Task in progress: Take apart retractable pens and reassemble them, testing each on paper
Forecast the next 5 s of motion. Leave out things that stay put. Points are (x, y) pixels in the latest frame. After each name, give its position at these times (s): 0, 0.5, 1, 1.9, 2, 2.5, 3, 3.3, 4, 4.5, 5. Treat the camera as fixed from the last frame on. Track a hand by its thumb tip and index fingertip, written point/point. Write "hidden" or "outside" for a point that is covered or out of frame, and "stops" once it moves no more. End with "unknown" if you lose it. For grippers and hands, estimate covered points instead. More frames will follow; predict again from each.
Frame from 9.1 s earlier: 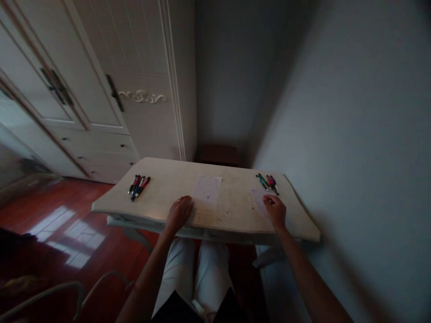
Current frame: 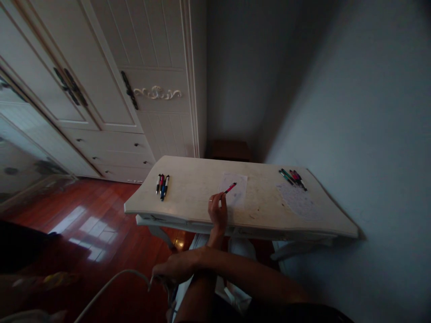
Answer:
red retractable pen barrel: (230, 188) (231, 187) (227, 173) (217, 176) (218, 176) (224, 178) (223, 177) (221, 176) (221, 170) stops
left hand: (224, 196)/(225, 194) (223, 194)/(224, 193) (219, 177)/(220, 177) (213, 168)/(215, 172) (214, 166)/(216, 170) (224, 170)/(225, 170) (223, 169)/(225, 172) (225, 173)/(226, 176) (220, 169)/(219, 166) (218, 167)/(217, 169) (218, 166)/(216, 174)

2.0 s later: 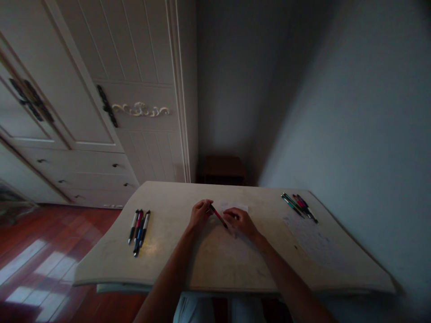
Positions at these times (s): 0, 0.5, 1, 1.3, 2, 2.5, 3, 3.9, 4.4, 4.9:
red retractable pen barrel: (214, 211) (222, 213) (220, 213) (218, 211) (217, 202) stops
left hand: (208, 199)/(212, 202) (222, 204)/(222, 201) (220, 203)/(222, 204) (223, 208)/(224, 210) (217, 203)/(215, 197) (214, 199)/(213, 201) (214, 198)/(211, 206) (213, 198)/(212, 204) stops
right hand: (225, 214)/(223, 213) (224, 209)/(221, 213) (231, 205)/(226, 207) (234, 204)/(229, 201) (237, 200)/(235, 207) (235, 201)/(234, 210) (234, 205)/(231, 207) (234, 205)/(233, 204) (235, 204)/(232, 209) (236, 203)/(234, 201)

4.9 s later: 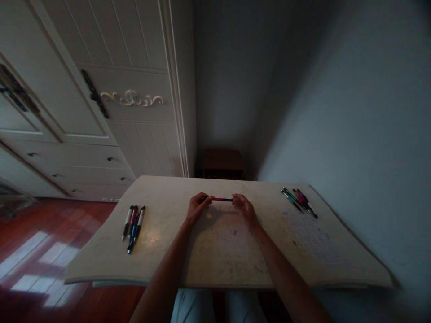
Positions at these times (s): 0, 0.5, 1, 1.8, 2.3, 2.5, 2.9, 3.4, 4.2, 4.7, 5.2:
black pen grip section: hidden hidden hidden hidden (228, 201) (231, 202) (235, 204) (237, 205) (233, 206) (234, 204) (236, 202)
thin ink refill: hidden hidden hidden hidden hidden (223, 201) (225, 206) (227, 209) (224, 210) (222, 208) (219, 210)
left hand: (213, 197)/(211, 201) (213, 199)/(211, 199) (209, 194)/(208, 209) (210, 195)/(209, 205) (208, 193)/(205, 205) (209, 195)/(207, 202) (211, 200)/(209, 202) (208, 198)/(208, 199) (211, 205)/(211, 202) stops
right hand: (234, 200)/(232, 197) (231, 203)/(232, 201) (232, 202)/(231, 202) (233, 202)/(232, 205) (232, 204)/(233, 202) (235, 203)/(235, 202) (239, 204)/(239, 203) (241, 203)/(240, 204) (238, 205)/(236, 204) (240, 203)/(239, 201) (241, 201)/(240, 200)

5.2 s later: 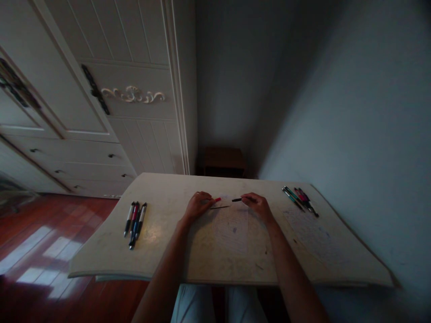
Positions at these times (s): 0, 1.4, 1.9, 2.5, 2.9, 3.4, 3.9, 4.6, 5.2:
black pen grip section: (237, 200) (226, 204) (227, 202) (226, 202) (222, 210) (221, 215) stops
left hand: (215, 201)/(215, 200) (223, 204)/(224, 204) (222, 203)/(223, 202) (223, 204)/(224, 201) (220, 211)/(222, 205) (214, 208)/(216, 202) (213, 209)/(215, 209) (212, 209)/(214, 209) (200, 201)/(203, 195)
right hand: (242, 199)/(241, 198) (230, 202)/(229, 206) (233, 199)/(231, 208) (231, 201)/(229, 207) (235, 202)/(230, 200) (234, 204)/(231, 204) (226, 211)/(223, 207) (229, 207)/(227, 208) (256, 190)/(250, 201)

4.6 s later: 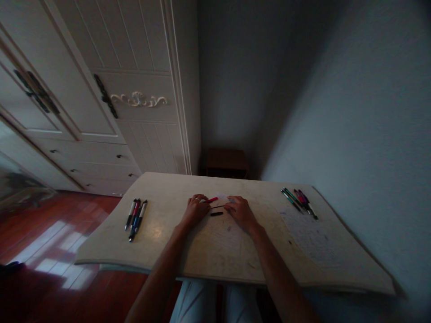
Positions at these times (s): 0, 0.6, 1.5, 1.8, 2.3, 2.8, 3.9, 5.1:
thin ink refill: (218, 206) (215, 208) (215, 208) (216, 207) (216, 209) (214, 203) (231, 200) (231, 201)
left hand: (209, 208)/(211, 208) (196, 199)/(200, 194) (193, 206)/(197, 208) (207, 204)/(209, 201) (208, 208)/(208, 209) (203, 202)/(205, 204) (212, 208)/(214, 208) (197, 206)/(198, 200)
right hand: (225, 207)/(224, 207) (251, 190)/(246, 201) (259, 190)/(255, 204) (233, 198)/(230, 201) (229, 200)/(227, 203) (230, 200)/(227, 203) (240, 195)/(239, 196) (239, 194)/(238, 196)

